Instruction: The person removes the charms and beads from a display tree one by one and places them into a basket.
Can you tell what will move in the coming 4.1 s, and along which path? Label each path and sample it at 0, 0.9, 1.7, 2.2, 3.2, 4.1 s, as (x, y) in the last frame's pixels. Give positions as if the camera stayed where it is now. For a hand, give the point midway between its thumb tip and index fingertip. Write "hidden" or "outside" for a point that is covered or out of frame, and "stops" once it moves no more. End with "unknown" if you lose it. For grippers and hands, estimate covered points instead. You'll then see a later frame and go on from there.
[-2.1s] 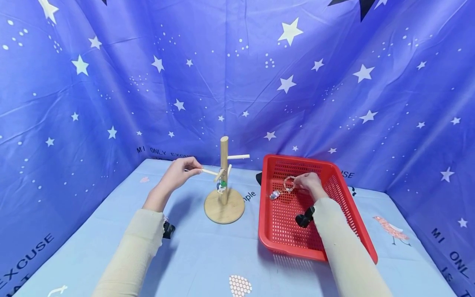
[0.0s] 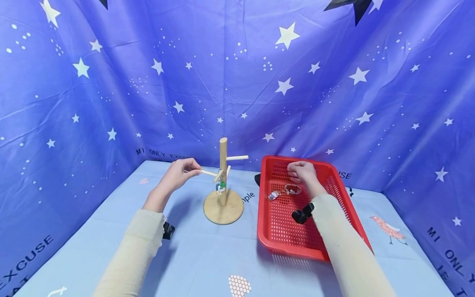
right hand: (293, 167) (272, 163) (253, 167) (242, 171) (231, 174) (228, 175)

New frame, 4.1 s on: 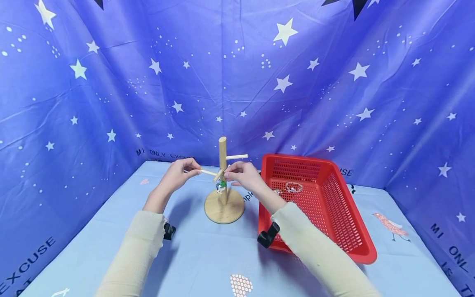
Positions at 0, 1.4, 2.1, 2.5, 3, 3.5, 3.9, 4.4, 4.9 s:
green and white charm keychain: (222, 185) (219, 188) (216, 191) (215, 193) (216, 195) (219, 196) (225, 196) (232, 194) (241, 191)
right hand: (228, 174) (224, 177) (222, 182) (220, 184) (221, 185) (225, 186) (231, 186) (240, 185) (248, 181)

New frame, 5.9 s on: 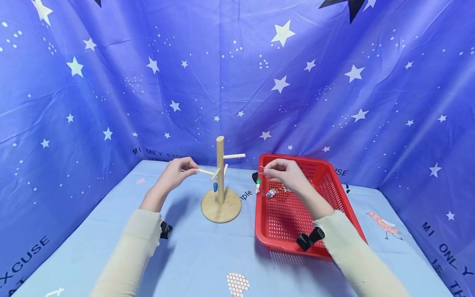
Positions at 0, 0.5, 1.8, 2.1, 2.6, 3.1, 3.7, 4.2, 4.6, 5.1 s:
green and white charm keychain: (258, 181) (266, 181) (278, 193) (283, 195) stops
right hand: (268, 171) (277, 171) (289, 187) (293, 190) (297, 192) (298, 192) (295, 185) (288, 181) (284, 180) (276, 180)

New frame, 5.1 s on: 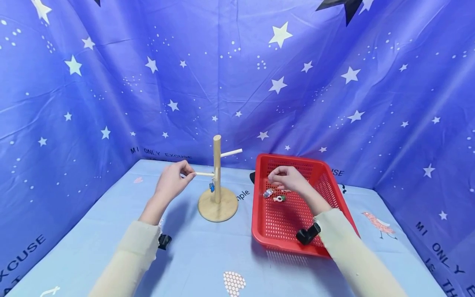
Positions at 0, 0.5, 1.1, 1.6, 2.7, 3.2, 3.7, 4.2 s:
left hand: (196, 174) (198, 177) (202, 181) (205, 185) (214, 166) (217, 168) (214, 169) (209, 173)
right hand: (273, 179) (262, 180) (249, 182) (238, 185) (231, 183) stops

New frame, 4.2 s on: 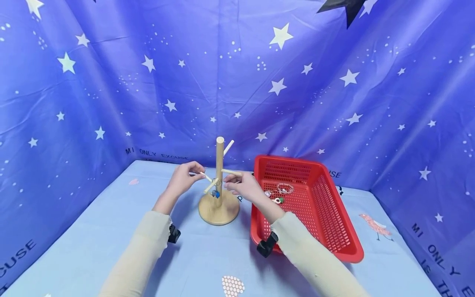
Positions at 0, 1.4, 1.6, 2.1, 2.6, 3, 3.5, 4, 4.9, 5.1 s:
blue charm keychain: (216, 193) (219, 194) (218, 197) (218, 200) (217, 201) (216, 204) (217, 206) (218, 208) (225, 208) (227, 207)
right hand: (227, 184) (223, 186) (223, 186) (223, 189) (222, 192) (221, 194) (222, 196) (223, 197) (231, 197) (233, 197)

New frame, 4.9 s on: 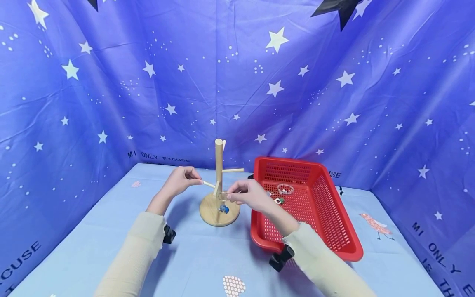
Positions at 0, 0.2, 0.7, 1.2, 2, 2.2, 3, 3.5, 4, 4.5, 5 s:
blue charm keychain: (223, 207) (226, 206) (233, 203) (244, 196) (262, 189) (265, 188) (275, 187) (278, 187) (282, 190) (287, 197) (290, 200)
right hand: (231, 197) (233, 197) (241, 193) (253, 187) (271, 180) (274, 179) (284, 178) (288, 179) (292, 183) (297, 190) (299, 197)

